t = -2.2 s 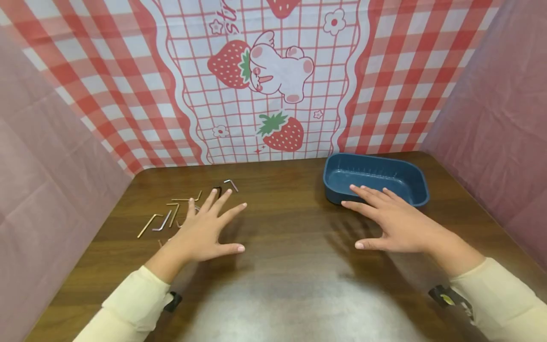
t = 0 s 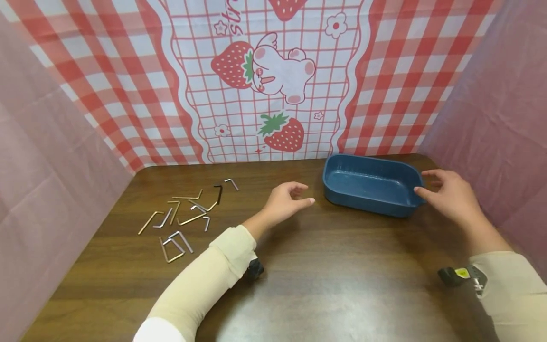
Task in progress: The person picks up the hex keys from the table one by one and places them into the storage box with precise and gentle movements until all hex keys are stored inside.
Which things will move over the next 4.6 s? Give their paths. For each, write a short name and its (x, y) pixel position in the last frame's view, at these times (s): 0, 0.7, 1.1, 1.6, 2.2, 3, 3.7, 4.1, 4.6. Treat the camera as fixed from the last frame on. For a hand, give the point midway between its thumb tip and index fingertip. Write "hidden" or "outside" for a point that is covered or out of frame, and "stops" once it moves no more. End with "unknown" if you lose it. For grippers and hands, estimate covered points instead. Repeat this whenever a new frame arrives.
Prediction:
blue plastic storage box: (373, 185) (373, 185) (375, 185) (373, 185) (372, 186) (365, 190) (346, 189) (333, 188) (315, 189)
left hand: (315, 195) (329, 180) (332, 174) (332, 176) (331, 179) (322, 187) (302, 188) (290, 190) (272, 194)
right hand: (421, 181) (427, 183) (424, 185) (422, 187) (423, 189) (417, 190) (399, 189) (387, 187) (367, 186)

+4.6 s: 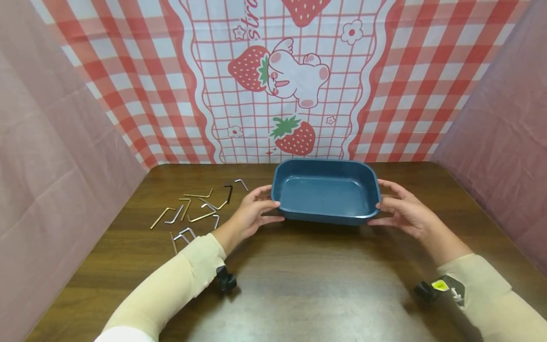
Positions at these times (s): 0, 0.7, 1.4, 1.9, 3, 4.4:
blue plastic storage box: (326, 192) (308, 199) stops
left hand: (282, 195) (268, 206) (269, 206) (269, 207) (263, 205) (230, 222)
right hand: (378, 191) (358, 194) (357, 196) (357, 197) stops

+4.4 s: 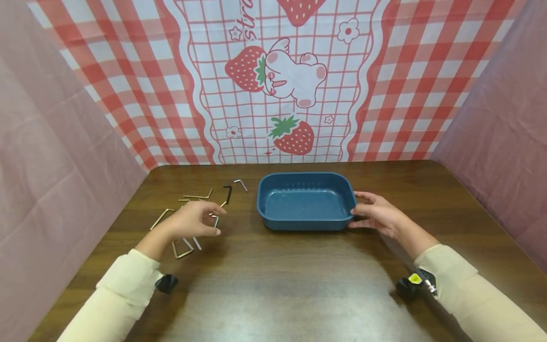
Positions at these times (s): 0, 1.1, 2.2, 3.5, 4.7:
long silver hex key: (197, 242) (195, 240) (210, 230) (217, 226) (245, 203)
left hand: (228, 222) (196, 234) (210, 230) (216, 226) (242, 200)

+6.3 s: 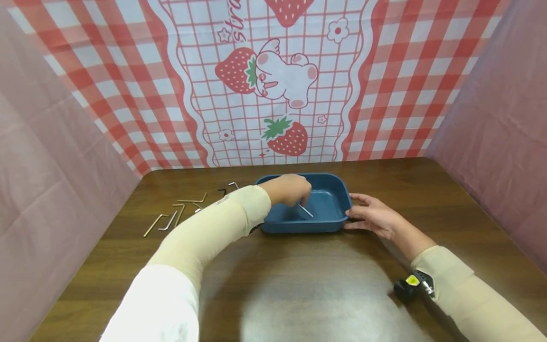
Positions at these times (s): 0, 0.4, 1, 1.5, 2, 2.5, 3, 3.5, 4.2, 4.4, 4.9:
long silver hex key: (303, 209) (305, 206) (304, 198) (302, 195) (302, 196) (300, 201) stops
left hand: (303, 203) (305, 199) (305, 191) (305, 191) (304, 190) (301, 189) (305, 192) (302, 195) (286, 196) (281, 197) (264, 204)

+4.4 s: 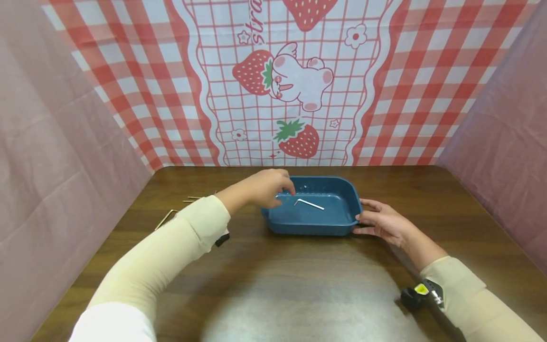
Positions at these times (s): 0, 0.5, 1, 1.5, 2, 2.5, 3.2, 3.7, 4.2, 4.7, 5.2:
shorter silver hex key: (189, 243) (189, 243) (189, 243) (189, 243) (189, 243) (189, 243) (189, 243) (193, 246) (199, 243) (204, 236) (219, 220)
left hand: (292, 199) (276, 205) (256, 206) (238, 208) (223, 209) (210, 222) (197, 242) (196, 243) (201, 240) (208, 235) (223, 219)

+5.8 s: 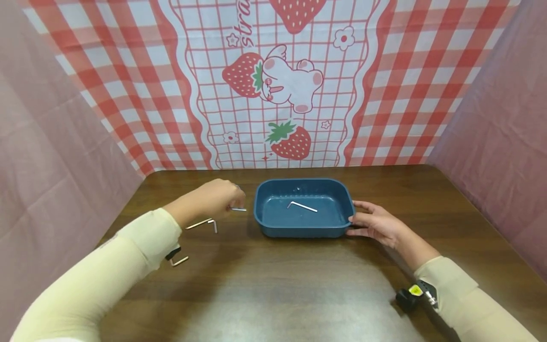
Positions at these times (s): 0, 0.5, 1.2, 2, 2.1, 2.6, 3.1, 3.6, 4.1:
shorter silver hex key: (236, 210) (259, 204) (287, 206) (298, 201) (298, 200) (303, 200) (298, 202) (294, 206) (293, 205)
left hand: (239, 206) (263, 204) (290, 204) (299, 199) stops

